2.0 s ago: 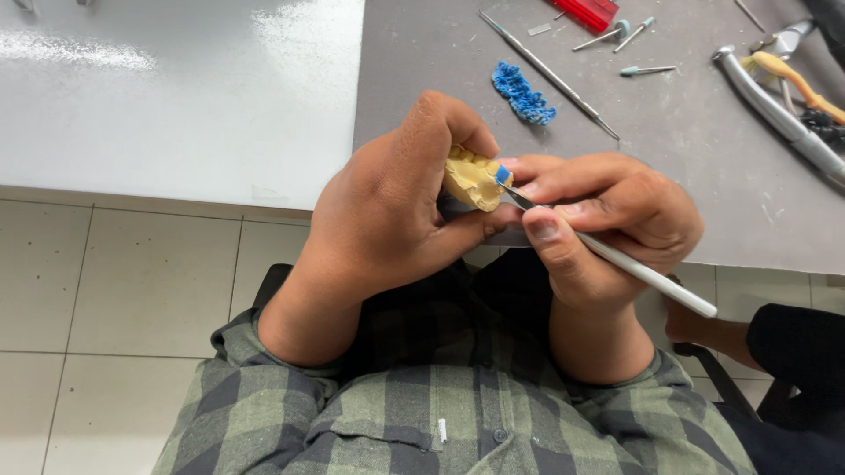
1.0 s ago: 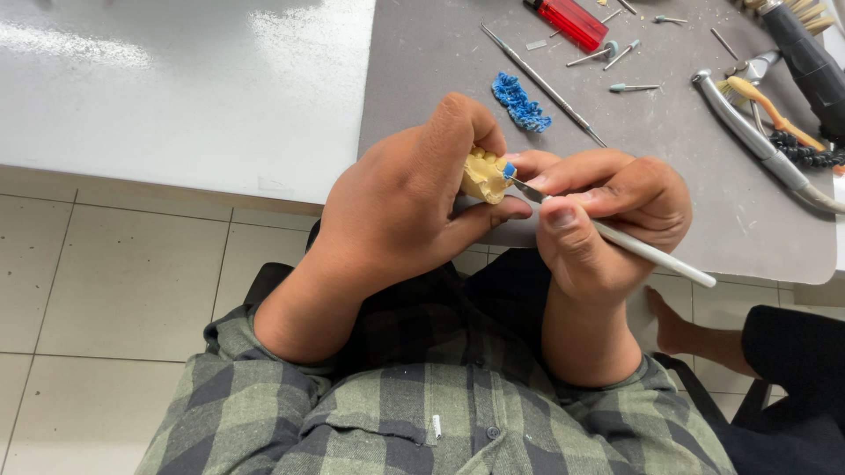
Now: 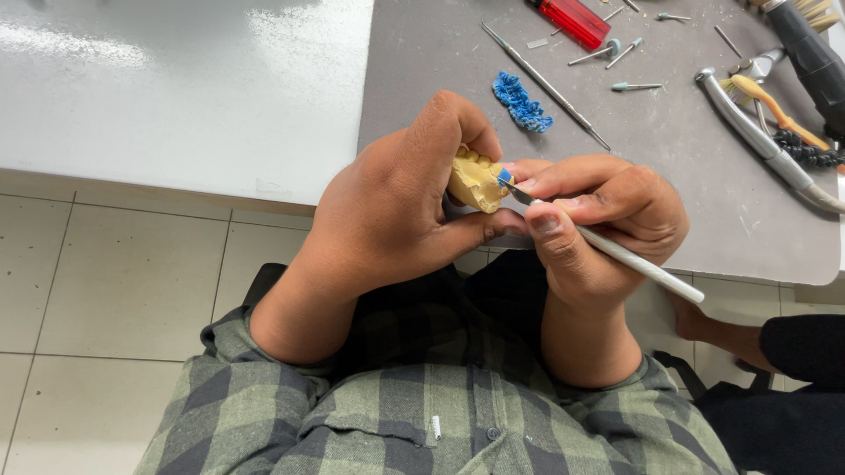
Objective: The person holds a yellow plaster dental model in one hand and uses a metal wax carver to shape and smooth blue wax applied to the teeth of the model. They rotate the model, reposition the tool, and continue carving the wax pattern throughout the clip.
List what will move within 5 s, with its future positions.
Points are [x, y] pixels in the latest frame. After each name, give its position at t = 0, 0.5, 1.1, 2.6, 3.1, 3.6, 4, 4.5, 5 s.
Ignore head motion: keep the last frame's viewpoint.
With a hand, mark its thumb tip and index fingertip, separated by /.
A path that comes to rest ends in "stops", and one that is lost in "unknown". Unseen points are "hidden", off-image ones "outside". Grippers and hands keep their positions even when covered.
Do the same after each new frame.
yellow plaster dental model: [475, 179] [475, 179] [472, 180] [472, 177] [455, 174] [469, 166] [472, 106] [514, 123] [494, 63]
metal wax carver with silver handle: [601, 241] [608, 236] [602, 240] [604, 237] [631, 195] [650, 166] outside [725, 40] [755, 22]
left hand: [525, 225]/[476, 150] [526, 231]/[472, 148] [526, 231]/[473, 148] [526, 242]/[476, 142] [529, 217]/[487, 137] [521, 198]/[513, 70] [527, 169]/[523, 90] [538, 152]/[552, 108] [534, 86]/[543, 56]
right hand: [546, 213]/[574, 201] [550, 211]/[577, 201] [546, 213]/[575, 202] [550, 213]/[571, 213] [606, 160]/[597, 160] [665, 117]/[635, 127] [838, 143]/[844, 129] outside [679, 0]/outside

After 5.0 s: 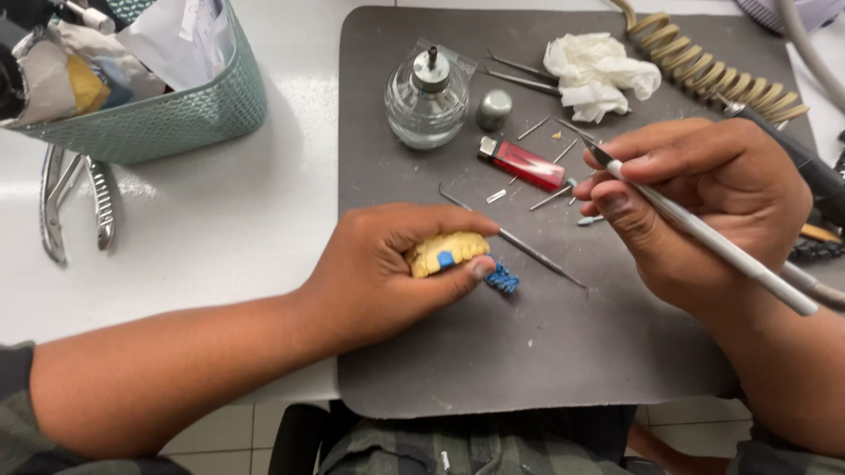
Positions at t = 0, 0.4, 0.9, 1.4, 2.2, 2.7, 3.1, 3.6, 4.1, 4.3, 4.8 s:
yellow plaster dental model: [448, 253] [459, 260] [448, 272] [467, 280] [486, 258] [474, 266] [470, 248] [467, 258] [470, 275] stops
metal wax carver with silver handle: [685, 218] [634, 295] [585, 340] [600, 360] [630, 320] [639, 323] [621, 326] [626, 310] [621, 341] stops
left hand: [486, 274]/[493, 236] [497, 279]/[496, 231] [488, 285]/[484, 237] [509, 294]/[503, 247] [536, 272]/[523, 225] [518, 272]/[507, 231] [508, 263]/[498, 215] [493, 292]/[489, 213] [493, 315]/[495, 240] stops
right hand: [610, 190]/[638, 162] [555, 264]/[568, 252] [520, 313]/[539, 290] [529, 329]/[555, 309] [553, 308]/[582, 271] [559, 311]/[586, 280] [544, 314]/[569, 289] [546, 307]/[573, 279] [537, 339]/[555, 305] stops

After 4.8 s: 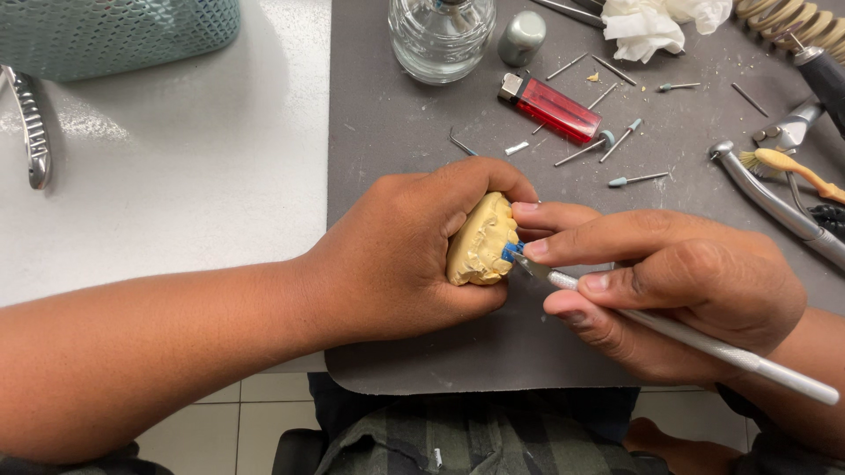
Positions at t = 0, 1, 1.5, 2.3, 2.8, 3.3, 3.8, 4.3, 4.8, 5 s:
yellow plaster dental model: [481, 240] [478, 241] [481, 244] [483, 251] [483, 248] [487, 261] stops
metal wax carver with silver handle: [672, 329] [683, 336] [670, 326] [661, 327] [685, 311] [664, 359] [663, 359] stops
left hand: [507, 283]/[522, 205] [510, 280]/[523, 203] [506, 289]/[524, 212] [511, 297]/[522, 217] [499, 282]/[538, 209] [516, 290]/[540, 223] [510, 293]/[533, 221] [511, 294]/[531, 225] stops
right hand: [557, 314]/[589, 285] [560, 317]/[596, 292] [556, 313]/[587, 279] [550, 316]/[582, 278] [580, 310]/[617, 269] [564, 329]/[590, 311] [561, 333]/[581, 316] [559, 331]/[580, 315] [552, 328]/[571, 314] [552, 329]/[569, 315]

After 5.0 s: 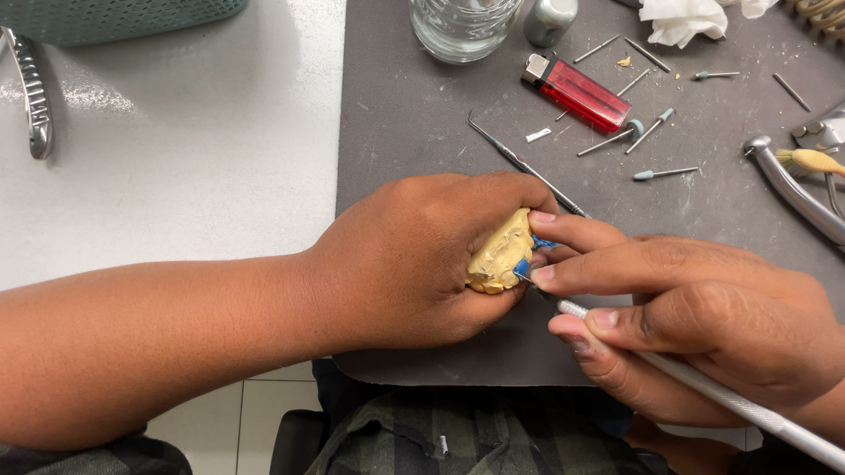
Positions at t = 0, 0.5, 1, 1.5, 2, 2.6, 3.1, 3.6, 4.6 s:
yellow plaster dental model: [500, 253] [501, 254] [500, 254] [505, 252] [505, 279] [510, 249] [512, 258] stops
metal wax carver with silver handle: [684, 372] [686, 362] [686, 358] [700, 343] [648, 310] [665, 396] [638, 406] [627, 402] [626, 399]
left hand: [522, 288]/[545, 217] [524, 288]/[547, 217] [526, 287]/[546, 216] [551, 285]/[567, 210] [553, 323]/[605, 162] [535, 295]/[580, 209] [530, 295]/[581, 219] stops
right hand: [568, 328]/[589, 316] [579, 335]/[613, 315] [578, 332]/[616, 312] [601, 313]/[635, 292] [598, 285]/[625, 260] [587, 360]/[579, 333] [575, 360]/[581, 334] [574, 361]/[575, 336] [568, 359]/[576, 333]

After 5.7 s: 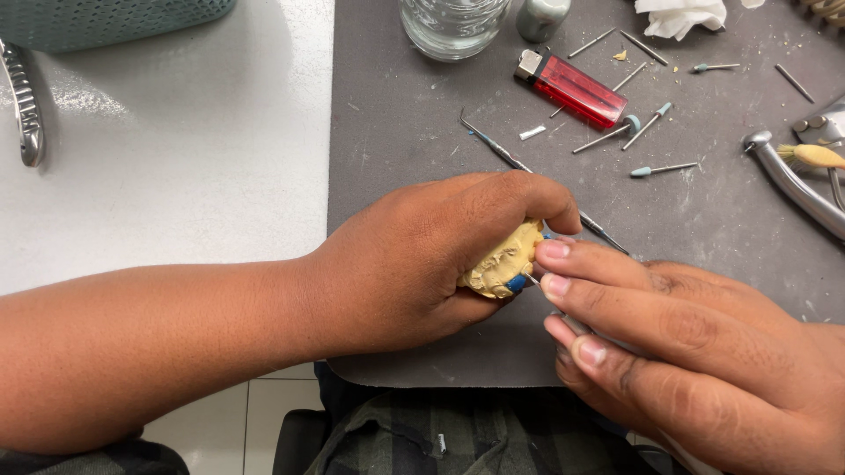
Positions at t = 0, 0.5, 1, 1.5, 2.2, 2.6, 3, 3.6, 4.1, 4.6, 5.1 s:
yellow plaster dental model: [504, 261] [498, 260] [499, 247] [502, 248] [503, 257] [503, 237] [492, 246] [490, 264] [490, 265] [494, 261] [504, 260]
metal wax carver with silver handle: [631, 389] [753, 319] [688, 378] [701, 360] [692, 379] [706, 330] [708, 341] [664, 374] [655, 371] [691, 362] [731, 370]
left hand: [516, 295]/[566, 219] [548, 301]/[575, 217] [530, 308]/[526, 196] [541, 310]/[498, 219] [539, 306]/[500, 233] [545, 292]/[491, 224] [547, 294]/[499, 215] [523, 295]/[550, 245] [523, 295]/[542, 248] [538, 302]/[565, 243] [539, 326]/[547, 264]
right hand: [561, 360]/[582, 334] [650, 268]/[713, 241] [592, 338]/[608, 319] [624, 302]/[617, 255] [598, 323]/[610, 301] [609, 301]/[645, 263] [605, 286]/[600, 247] [578, 340]/[576, 293] [561, 360]/[571, 313] [591, 329]/[606, 300] [638, 332]/[690, 299]

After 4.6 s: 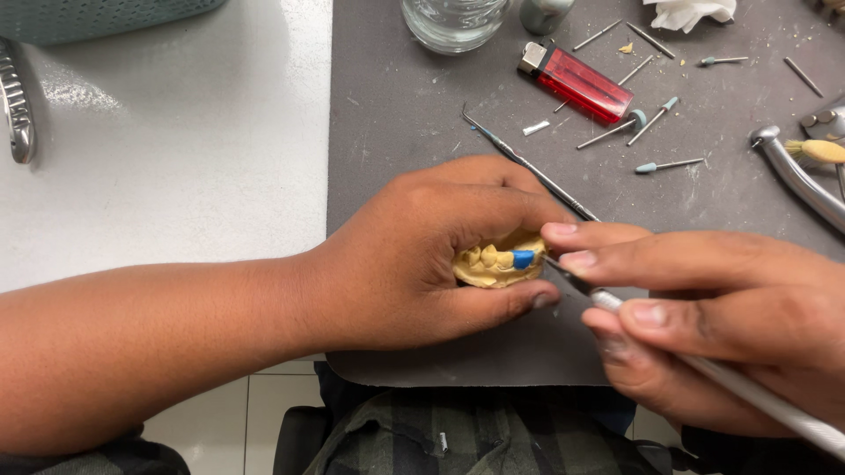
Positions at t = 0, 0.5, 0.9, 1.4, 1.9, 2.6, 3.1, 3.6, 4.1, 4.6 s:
metal wax carver with silver handle: [700, 363] [742, 372] [747, 389] [684, 377] [671, 377] [659, 375] [656, 375] [656, 379] [666, 380] [682, 391]
left hand: [542, 301]/[571, 241] [543, 326]/[552, 263] [531, 336]/[556, 228] [544, 303]/[554, 212] [538, 296]/[556, 218] [539, 295]/[557, 220] [537, 294]/[554, 221] stops
right hand: [595, 329]/[613, 300] [644, 332]/[701, 299] [648, 359]/[688, 327] [587, 334]/[588, 326] [586, 335]/[577, 304] [567, 347]/[582, 316] [567, 345]/[580, 314] [569, 344]/[592, 313] [567, 344]/[588, 314] [556, 338]/[584, 321]

